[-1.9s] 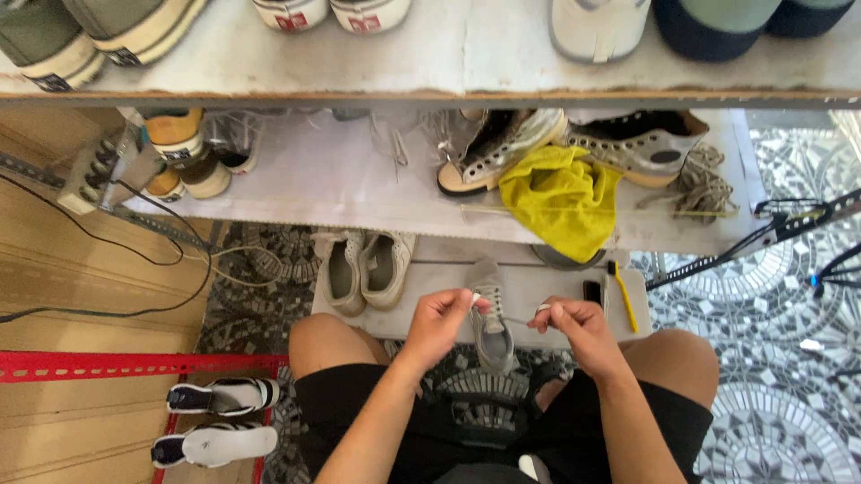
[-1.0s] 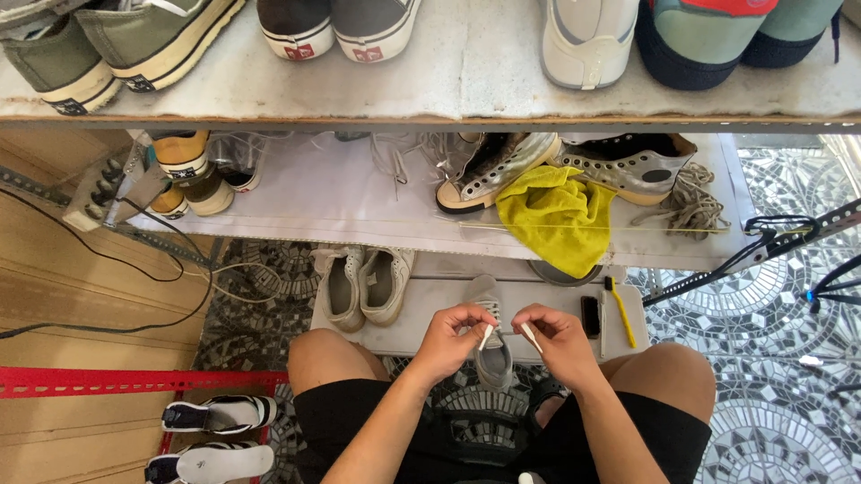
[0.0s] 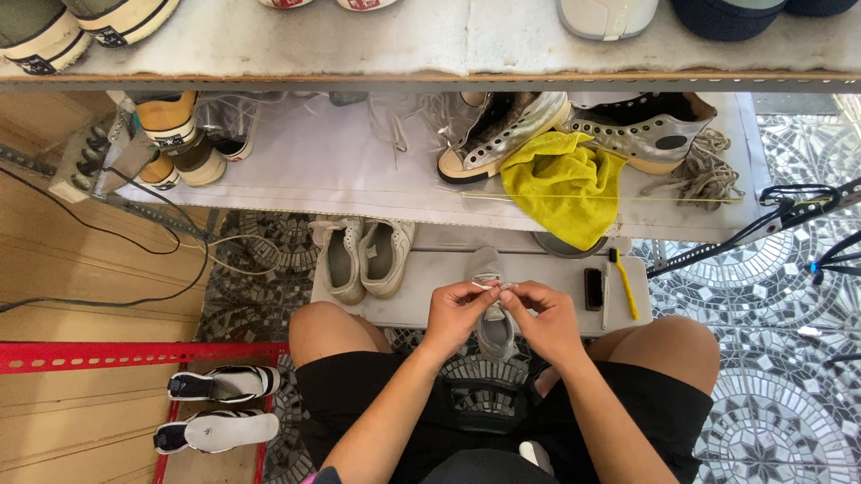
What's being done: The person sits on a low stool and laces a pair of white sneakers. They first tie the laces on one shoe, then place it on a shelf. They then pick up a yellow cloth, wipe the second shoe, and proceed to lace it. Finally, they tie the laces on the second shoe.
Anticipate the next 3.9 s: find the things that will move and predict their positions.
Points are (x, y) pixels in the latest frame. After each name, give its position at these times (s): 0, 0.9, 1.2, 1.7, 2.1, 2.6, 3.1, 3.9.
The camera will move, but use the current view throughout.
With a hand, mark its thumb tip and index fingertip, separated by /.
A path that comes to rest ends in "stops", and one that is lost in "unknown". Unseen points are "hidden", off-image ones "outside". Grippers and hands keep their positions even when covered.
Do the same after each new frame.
left hand: (502, 290)/(497, 286) (493, 276)/(490, 274) (498, 280)/(495, 276) (497, 278)/(496, 276) (496, 275)/(493, 275) (488, 259)/(486, 260) (403, 288)/(398, 288) (486, 330)/(477, 303)
right hand: (503, 291)/(500, 295) (500, 297)/(493, 284) (498, 288)/(498, 283) (494, 288)/(496, 282) (505, 291)/(498, 271) (501, 258)/(505, 260) (594, 269)/(602, 272) (495, 331)/(503, 320)

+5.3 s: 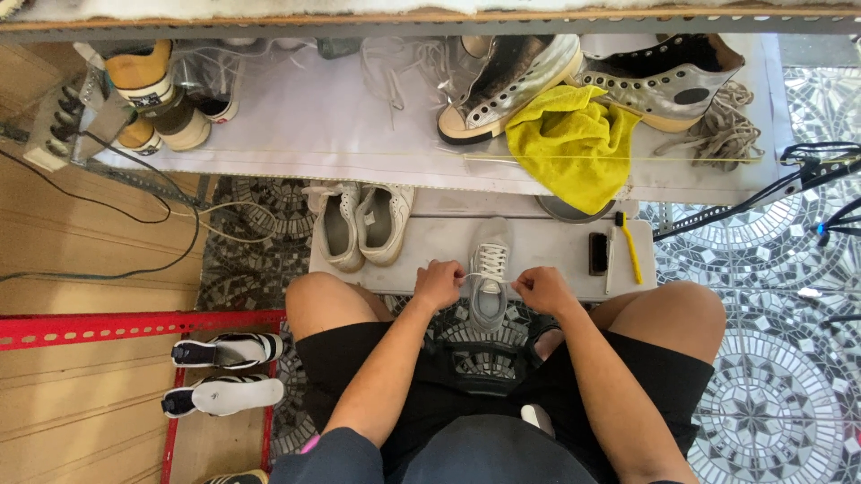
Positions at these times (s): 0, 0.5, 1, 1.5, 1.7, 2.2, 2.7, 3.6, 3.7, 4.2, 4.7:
left hand: (465, 279)/(462, 278) (480, 277)/(474, 277) (479, 275)/(472, 274) (479, 266)/(475, 279) (475, 269)/(472, 279) (472, 274)/(469, 283) (474, 268)/(472, 279) (484, 263)/(485, 266) (488, 262)/(487, 267) (489, 255)/(490, 250) (495, 264)/(486, 249)
right hand: (515, 282)/(518, 286) (496, 283)/(504, 283) (502, 279)/(506, 279) (503, 273)/(507, 278) (507, 275)/(511, 279) (510, 276)/(514, 283) (506, 272)/(507, 282) (502, 263)/(497, 265) (499, 260)/(495, 263) (497, 260)/(497, 255) (506, 261)/(508, 247)

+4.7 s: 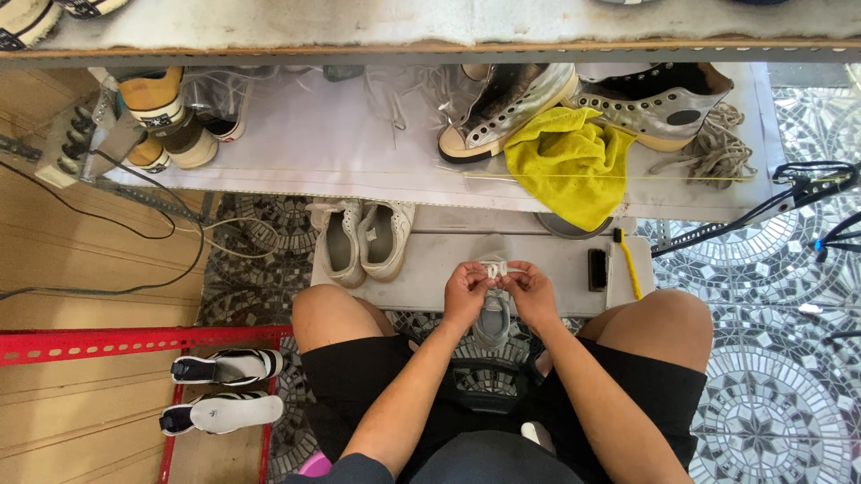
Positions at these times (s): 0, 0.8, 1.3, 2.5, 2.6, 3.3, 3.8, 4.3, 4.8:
white sneaker with white laces: (492, 292) (490, 292) (489, 294) (489, 294) (489, 294) (488, 290) (488, 289) (487, 291) (426, 274)
left hand: (493, 280)/(485, 265) (497, 284)/(491, 275) (492, 285)/(488, 282) (488, 276)/(489, 281) (487, 274)/(488, 278) (458, 283)/(459, 289) (457, 278)/(459, 291) (477, 314)/(468, 315) (387, 287)/(391, 290)
right hand: (504, 277)/(506, 263) (494, 286)/(490, 283) (495, 287)/(492, 286) (496, 283)/(494, 278) (496, 282)/(494, 278) (532, 287)/(532, 292) (529, 283)/(530, 292) (511, 282)/(506, 306) (522, 292)/(518, 319)

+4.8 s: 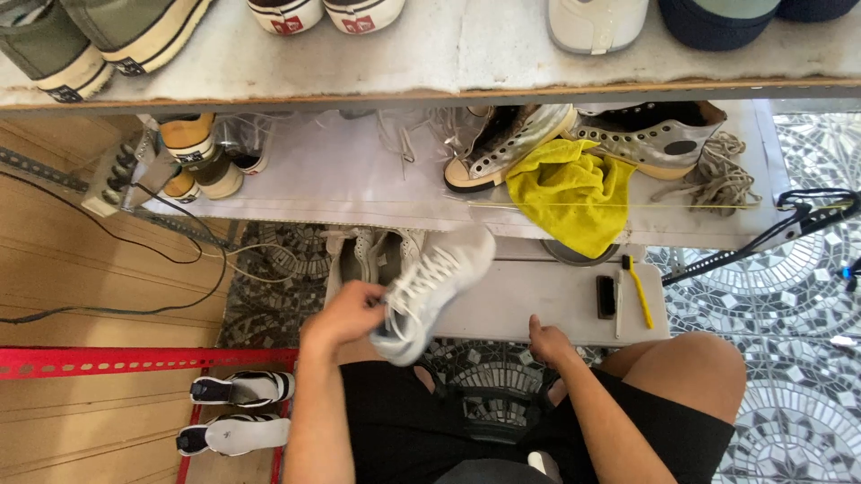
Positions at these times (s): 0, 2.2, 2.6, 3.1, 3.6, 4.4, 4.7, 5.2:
white sneaker with white laces: (430, 292) outside outside outside outside stops
round metal bowl: hidden hidden hidden hidden hidden (570, 244) (570, 248) (556, 269)
left hand: (393, 304)/(397, 307) outside (501, 17)/outside (622, 18)/outside (579, 142)/(562, 56) (377, 360)/(378, 357) stops

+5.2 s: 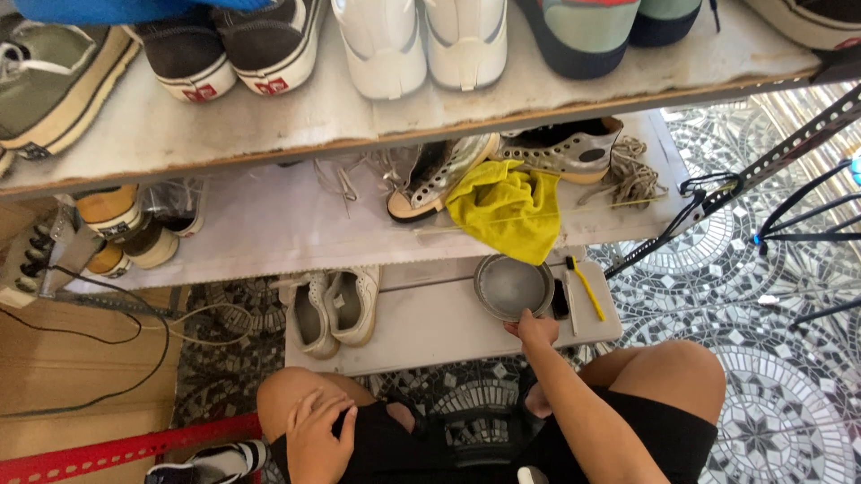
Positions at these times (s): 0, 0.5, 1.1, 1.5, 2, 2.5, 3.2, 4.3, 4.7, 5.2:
bundle of dirty shoelaces: (632, 175) (632, 175) (622, 162) (627, 167) (673, 138) (683, 139) (618, 185) (673, 157) (608, 252) (458, 382)
left hand: (354, 408)/(354, 405) (354, 410)/(354, 407) (357, 402)/(358, 403) (356, 401)/(359, 402) (359, 400)/(360, 401) (359, 402)/(359, 403) (356, 399)/(358, 403) (355, 400)/(356, 402) (374, 398)/(373, 393) (421, 340)/(479, 330)
right hand: (527, 314)/(529, 319) (524, 337)/(523, 346) (598, 205)/(640, 137) (628, 190)/(632, 190) (689, 138)/(686, 116) (697, 134)/(697, 98) (622, 213)/(629, 155) (694, 147)/(667, 128) (624, 260)/(621, 268) (458, 374)/(457, 370)

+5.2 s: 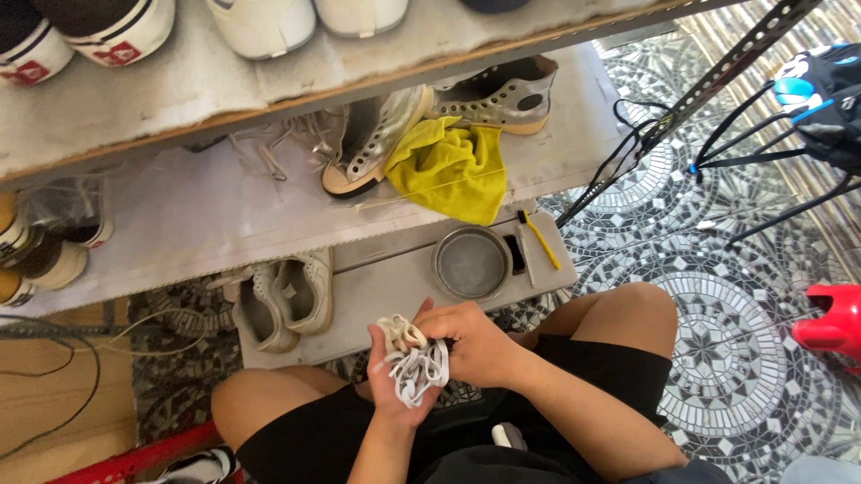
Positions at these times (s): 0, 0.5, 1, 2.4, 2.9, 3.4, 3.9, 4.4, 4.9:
bundle of dirty shoelaces: (413, 360) (430, 329) (455, 331) (480, 337) (471, 314) (475, 251) (476, 250) (465, 263) (468, 255)
left hand: (372, 323)/(432, 301) (372, 294)/(430, 278) (351, 306)/(418, 268) (395, 311)/(431, 276) (407, 285)/(461, 259) (373, 314)/(384, 309) (385, 338)/(376, 340) (394, 345)/(384, 345) (396, 345)/(386, 345)
right hand: (407, 357)/(406, 352) (433, 327)/(435, 329) (474, 339)/(476, 328) (484, 358)/(501, 320) (455, 306)/(448, 287) (483, 254)/(468, 231) (487, 258)/(480, 237) (461, 291)/(465, 246) (482, 259)/(473, 247)

